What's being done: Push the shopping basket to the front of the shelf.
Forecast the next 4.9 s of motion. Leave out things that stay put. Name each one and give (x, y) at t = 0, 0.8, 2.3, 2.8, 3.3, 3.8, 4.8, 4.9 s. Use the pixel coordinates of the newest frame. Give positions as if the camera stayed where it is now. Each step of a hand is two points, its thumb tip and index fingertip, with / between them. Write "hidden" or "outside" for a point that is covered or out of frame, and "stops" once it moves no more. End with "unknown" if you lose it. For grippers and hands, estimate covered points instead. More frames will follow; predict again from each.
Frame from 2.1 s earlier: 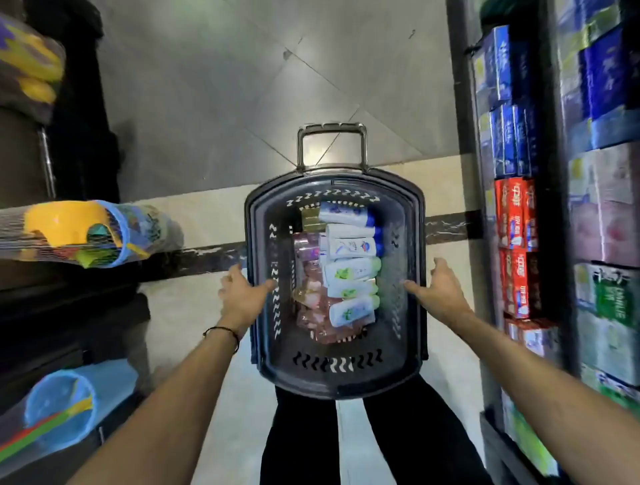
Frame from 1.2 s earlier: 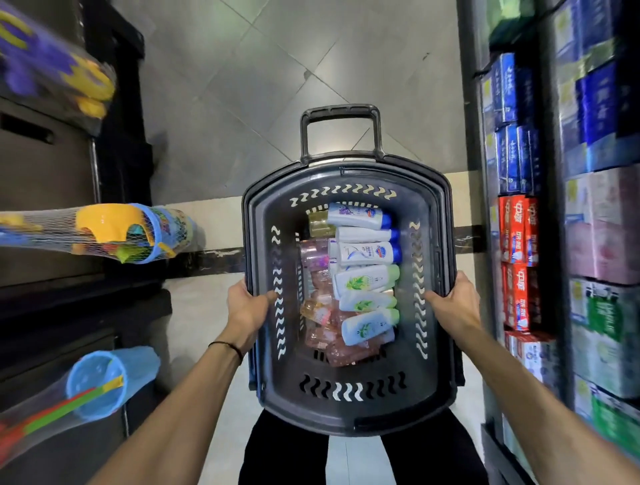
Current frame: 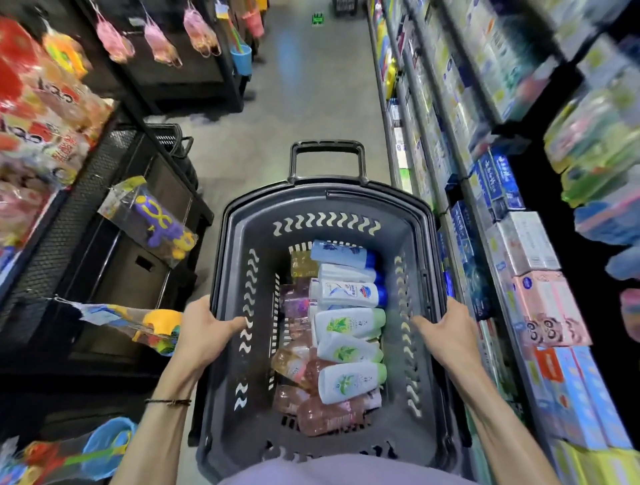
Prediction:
black shopping basket: (330, 335) (328, 133) outside outside outside outside outside outside
left hand: (252, 321)/(230, 314) (270, 137)/(264, 124) outside outside outside outside outside (326, 1)/(323, 5)
right hand: (411, 317)/(436, 324) (387, 133)/(405, 132) outside outside outside outside outside outside

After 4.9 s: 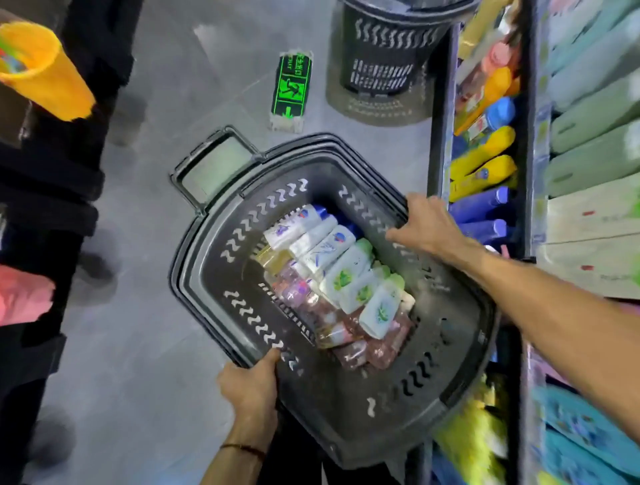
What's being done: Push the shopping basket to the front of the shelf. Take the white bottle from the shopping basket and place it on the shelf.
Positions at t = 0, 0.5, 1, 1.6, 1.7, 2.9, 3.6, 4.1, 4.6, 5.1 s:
black shopping basket: (335, 298) (338, 283) (338, 280) (351, 286) (356, 287) (344, 285) stops
white bottle with blue cap: (293, 227) (293, 227) (293, 227) (293, 227) (293, 227) (308, 227) (304, 226) (292, 229) (358, 167) hidden
white bottle with blue cap: (328, 250) (328, 250) (328, 250) (328, 250) (328, 250) (328, 250) (334, 240) (325, 253) (445, 261) hidden
left hand: (280, 347)/(264, 352) (306, 332)/(292, 336) (307, 329)/(298, 340) (316, 359)/(304, 359) (316, 355)/(306, 354) (302, 237)/(298, 223) (307, 241)/(297, 227) (297, 254)/(289, 225) (355, 236)/(351, 158) unknown
right hand: (385, 232)/(404, 214) (376, 229)/(388, 212) (378, 231)/(394, 213) (436, 307)/(443, 288) (441, 328)/(447, 309) (331, 261)/(343, 255) (320, 251)/(343, 249) (320, 254)/(337, 257) (405, 257)/(435, 254) unknown

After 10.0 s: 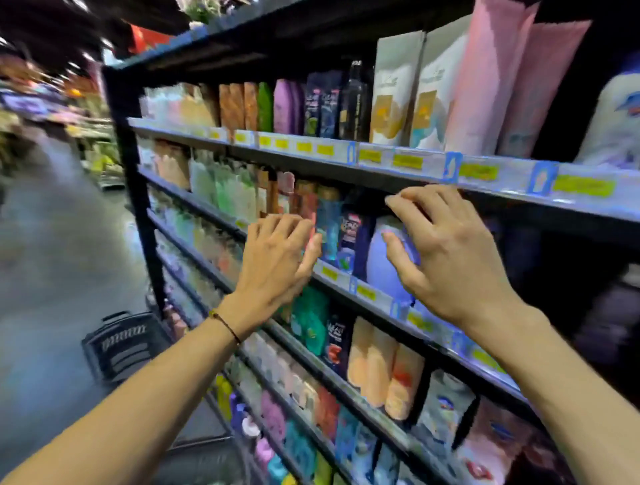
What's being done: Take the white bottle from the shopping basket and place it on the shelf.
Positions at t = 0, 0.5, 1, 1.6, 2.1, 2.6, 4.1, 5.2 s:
white bottle with blue cap: hidden outside outside outside outside outside outside (133, 361)
white bottle with blue cap: hidden hidden outside outside outside outside outside (190, 360)
left hand: (315, 235)/(309, 231) (123, 370)/(116, 372) (108, 431)/(103, 436) outside outside outside outside (144, 374)/(133, 359)
right hand: (393, 234)/(397, 206) (182, 365)/(194, 360) (171, 428)/(174, 425) (167, 483)/(169, 482) outside outside outside (169, 366)/(183, 355)

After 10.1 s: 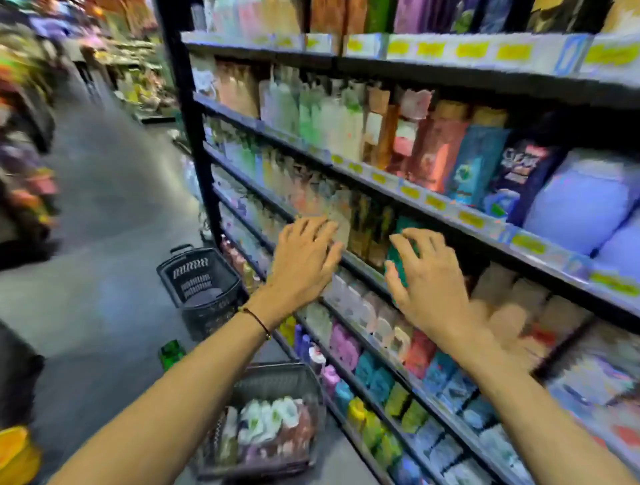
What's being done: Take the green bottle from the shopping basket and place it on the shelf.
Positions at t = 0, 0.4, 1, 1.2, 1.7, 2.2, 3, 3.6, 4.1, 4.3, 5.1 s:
pale green bottle with green leaf label: (250, 418) (250, 418) (250, 418) (250, 418) (250, 418) (256, 414) (261, 420) (241, 377) (230, 274) (220, 236) (250, 138)
pale green bottle with blue-green label: (288, 412) (288, 412) (288, 412) (288, 412) (288, 405) (289, 406) (288, 407) (279, 370) (271, 266) (268, 225) (313, 135)
left hand: (339, 242)/(334, 230) (224, 328)/(222, 321) (239, 390)/(236, 385) (241, 403)/(237, 402) (249, 416)/(248, 413) (259, 413)/(250, 411) (271, 415)/(251, 417) (255, 376)/(240, 371) (245, 278)/(227, 270) (237, 239)/(218, 231) (263, 152)/(241, 137)
right hand: (391, 263)/(399, 243) (286, 344)/(294, 338) (286, 379)/(292, 381) (286, 394)/(292, 391) (280, 409)/(296, 402) (277, 415)/(296, 402) (277, 413)/(291, 400) (267, 378)/(281, 363) (259, 279)/(274, 263) (254, 240)/(269, 223) (293, 151)/(326, 131)

